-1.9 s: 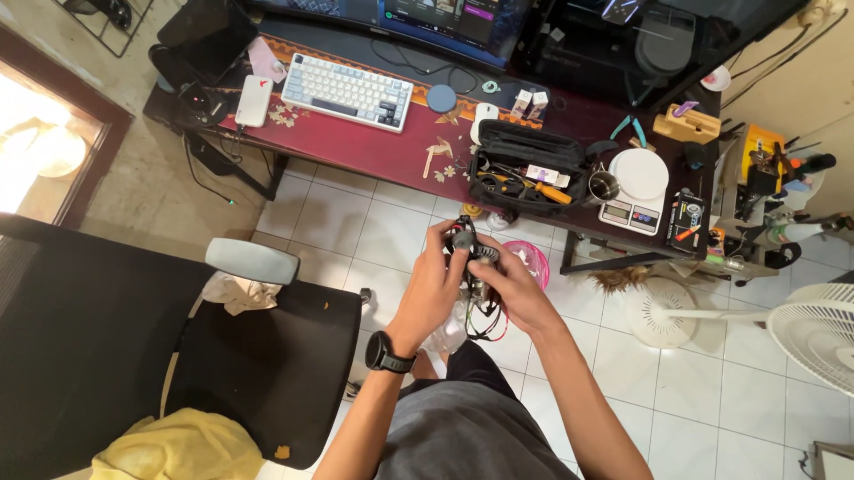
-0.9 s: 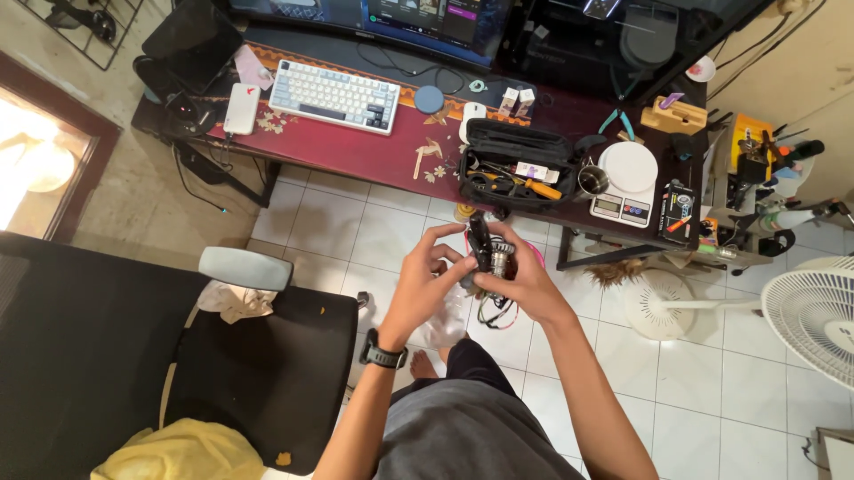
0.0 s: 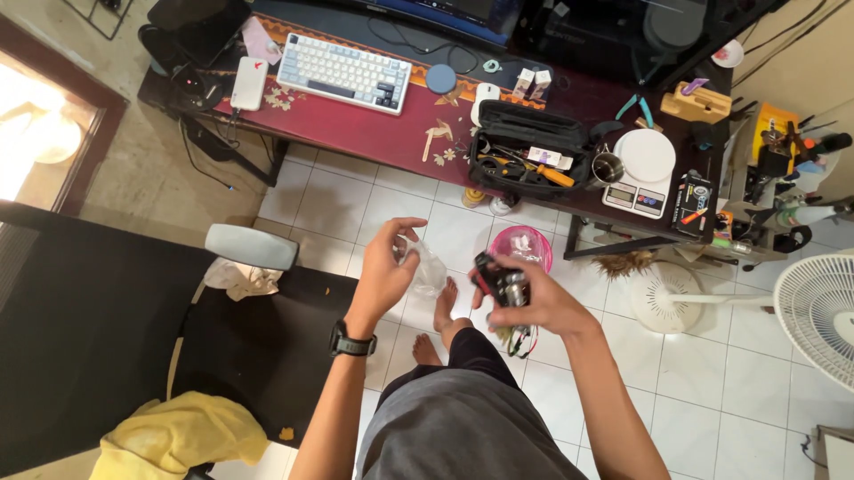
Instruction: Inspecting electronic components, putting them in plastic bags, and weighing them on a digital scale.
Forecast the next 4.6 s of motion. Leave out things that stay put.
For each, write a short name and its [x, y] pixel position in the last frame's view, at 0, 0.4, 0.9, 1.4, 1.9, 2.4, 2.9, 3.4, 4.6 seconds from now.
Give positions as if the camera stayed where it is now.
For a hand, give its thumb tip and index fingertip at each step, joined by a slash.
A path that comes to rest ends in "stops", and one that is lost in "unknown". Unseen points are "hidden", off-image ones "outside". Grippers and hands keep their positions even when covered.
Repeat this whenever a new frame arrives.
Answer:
black and metal component with wires: [504, 288] [468, 276] [477, 273] [469, 297] [448, 277] [428, 295] [477, 278] [484, 304] [605, 310]
clear plastic bag: [424, 271] [376, 242] [403, 252] [398, 276] [435, 271] [429, 287] [467, 245] [496, 279] [621, 248]
left hand: [413, 258]/[424, 223] [428, 244]/[425, 239] [458, 276]/[459, 265] [460, 278]/[459, 274] [446, 278]/[451, 283] [419, 252]/[427, 248] [474, 267]/[478, 237] [511, 259]/[522, 265] [631, 273]/[632, 282]
right hand: [490, 323]/[474, 276] [453, 300]/[453, 259] [465, 273]/[464, 263] [453, 302]/[456, 257] [467, 266]/[463, 247] [457, 291]/[455, 283] [449, 219]/[450, 217] [465, 198]/[480, 198] [602, 339]/[594, 297]

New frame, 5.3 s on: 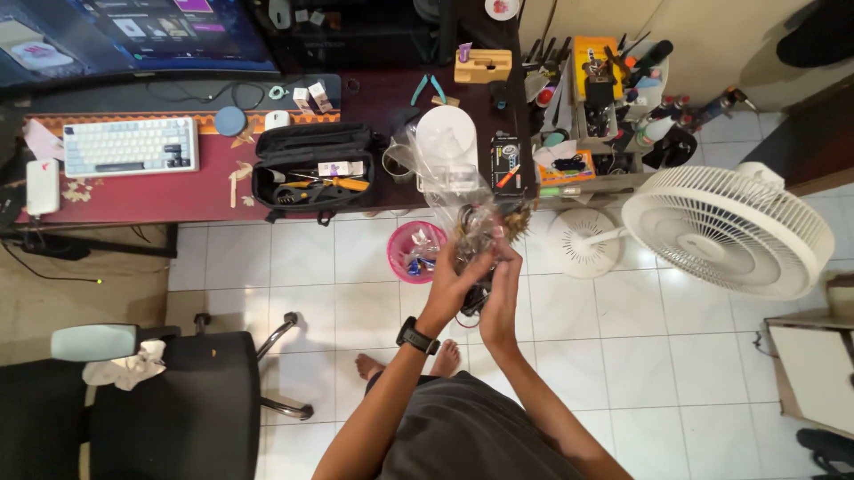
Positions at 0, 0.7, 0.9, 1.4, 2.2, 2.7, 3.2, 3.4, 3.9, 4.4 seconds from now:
black and metal component with wires: [475, 273] [482, 287] [479, 300] [489, 326] [480, 341] [466, 354] [440, 347] [374, 345] [222, 375] [140, 399]
clear plastic bag: [462, 224] [486, 247] [490, 263] [502, 281] [494, 282] [493, 318] [467, 284] [378, 342] [220, 373] [143, 395]
left hand: [488, 257]/[479, 226] [497, 306]/[474, 251] [489, 326]/[477, 288] [498, 345]/[505, 277] [509, 316]/[514, 293] [498, 305]/[502, 341] [467, 314]/[463, 318] [400, 310]/[401, 309] [171, 388]/[160, 369] [173, 374]/[182, 378]
right hand: [506, 263]/[496, 240] [487, 245]/[477, 244] [505, 238]/[489, 242] [535, 241]/[518, 243] [513, 250]/[503, 246] [547, 221]/[536, 229] [443, 276]/[447, 237] [387, 346]/[350, 290] [203, 353]/[225, 353] [174, 414]/[177, 410]

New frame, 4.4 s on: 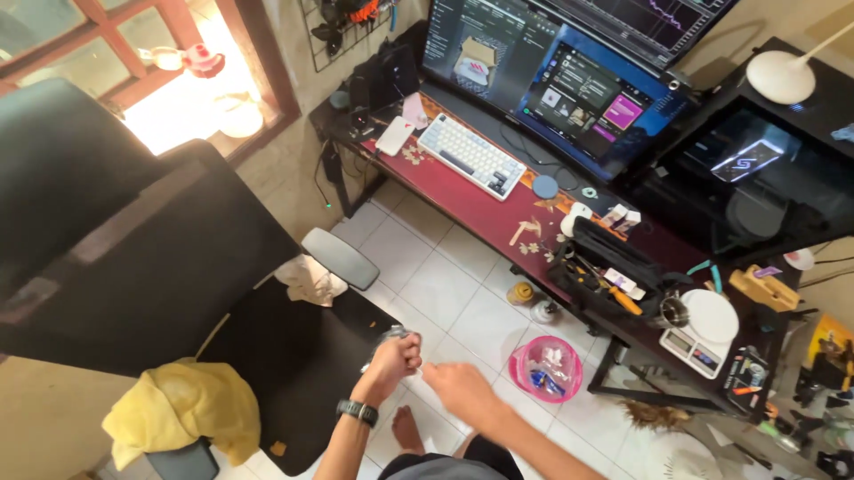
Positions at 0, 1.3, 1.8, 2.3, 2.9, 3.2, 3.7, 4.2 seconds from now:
black and metal component with wires: [394, 339] [477, 332] [510, 304] [513, 350] [584, 413] outside outside hidden
clear plastic bag: [398, 337] [481, 299] [508, 294] [512, 341] [587, 400] [674, 463] outside outside
left hand: [411, 335]/[416, 343] [490, 293]/[477, 265] [507, 282]/[513, 264] [507, 310]/[504, 293] [589, 377]/[585, 362] [689, 452]/[684, 435] outside outside
right hand: [434, 377]/[434, 375] [484, 292]/[491, 273] [510, 255]/[511, 246] [508, 317]/[502, 309] [588, 371]/[595, 361] [677, 447]/[684, 442] outside outside

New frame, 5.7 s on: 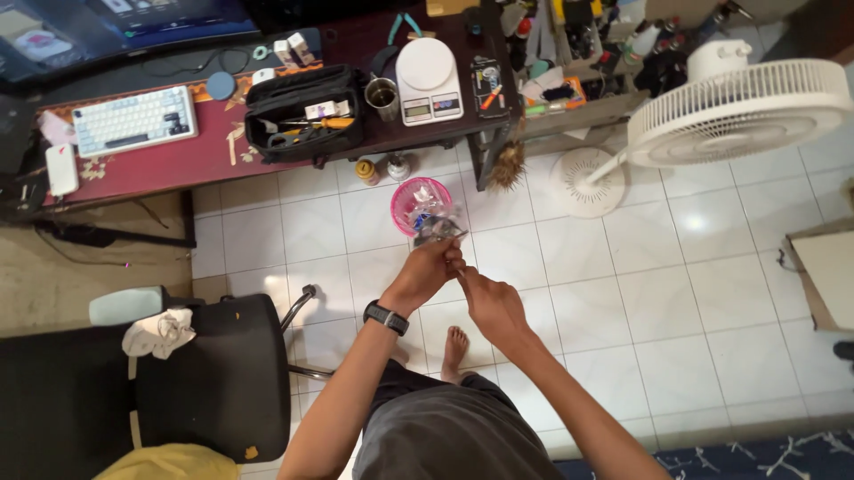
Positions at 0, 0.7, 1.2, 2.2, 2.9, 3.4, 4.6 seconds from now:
black and metal component with wires: [434, 233] [371, 248] [287, 267] [15, 254] outside outside [76, 262]
clear plastic bag: [438, 231] [419, 164] [280, 261] [8, 231] outside outside [68, 248]
left hand: [447, 241]/[455, 248] [391, 241]/[391, 200] [234, 244]/[225, 236] outside outside outside [29, 243]/[9, 227]
right hand: [463, 280]/[471, 280] [425, 230]/[402, 216] [265, 198]/[288, 208] [6, 212]/outside [21, 218]/[6, 193] [13, 240]/[5, 230] [76, 228]/[71, 218]

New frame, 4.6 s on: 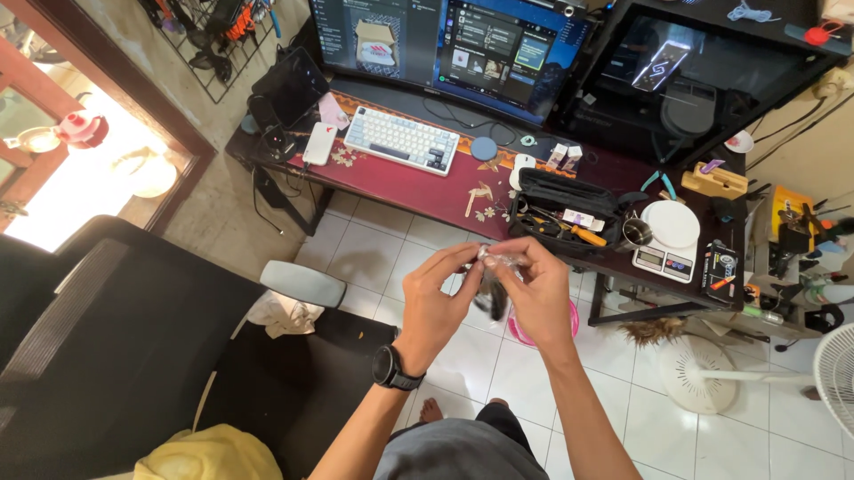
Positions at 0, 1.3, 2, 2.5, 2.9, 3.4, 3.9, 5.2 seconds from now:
black and metal component with wires: [491, 296] [472, 304] [470, 317] [472, 313] [463, 319] [459, 271] [452, 306] [437, 301]
clear plastic bag: [492, 281] [478, 296] [472, 305] [475, 301] [461, 307] [460, 267] [456, 294] [439, 290]
left hand: [480, 266]/[479, 247] [487, 276]/[484, 265] [469, 272]/[464, 248] [473, 277]/[459, 275] [456, 265]/[439, 261] [449, 258]/[457, 245] [454, 256]/[458, 246] [431, 258]/[428, 260]
right hand: [490, 261]/[491, 251] [496, 292]/[498, 275] [471, 292]/[479, 274] [469, 285]/[483, 264] [458, 282]/[454, 270] [464, 271]/[470, 265] [457, 273]/[461, 252] [441, 261]/[444, 263]

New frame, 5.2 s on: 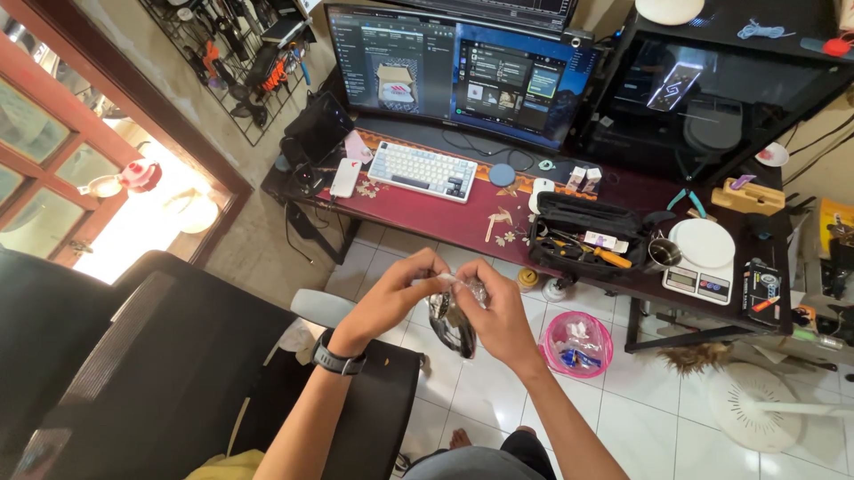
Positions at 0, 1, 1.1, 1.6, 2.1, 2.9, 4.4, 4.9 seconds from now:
black and metal component with wires: [452, 324] [448, 319] [452, 309] [444, 350] [455, 366] [455, 342] [440, 319] [468, 321]
clear plastic bag: [454, 313] [451, 311] [457, 303] [441, 344] [454, 358] [455, 336] [438, 314] [466, 314]
left hand: [445, 282]/[442, 284] [459, 275]/[450, 289] [457, 273]/[450, 287] [449, 299]/[430, 309] [444, 345]/[448, 325] [432, 287]/[436, 275] [440, 271]/[426, 251] [432, 277]/[419, 269]
right hand: [455, 285]/[458, 286] [458, 291]/[452, 288] [455, 291]/[451, 292] [442, 320]/[426, 331] [458, 329]/[441, 330] [452, 298]/[444, 293] [445, 282]/[447, 264] [455, 296]/[458, 298]

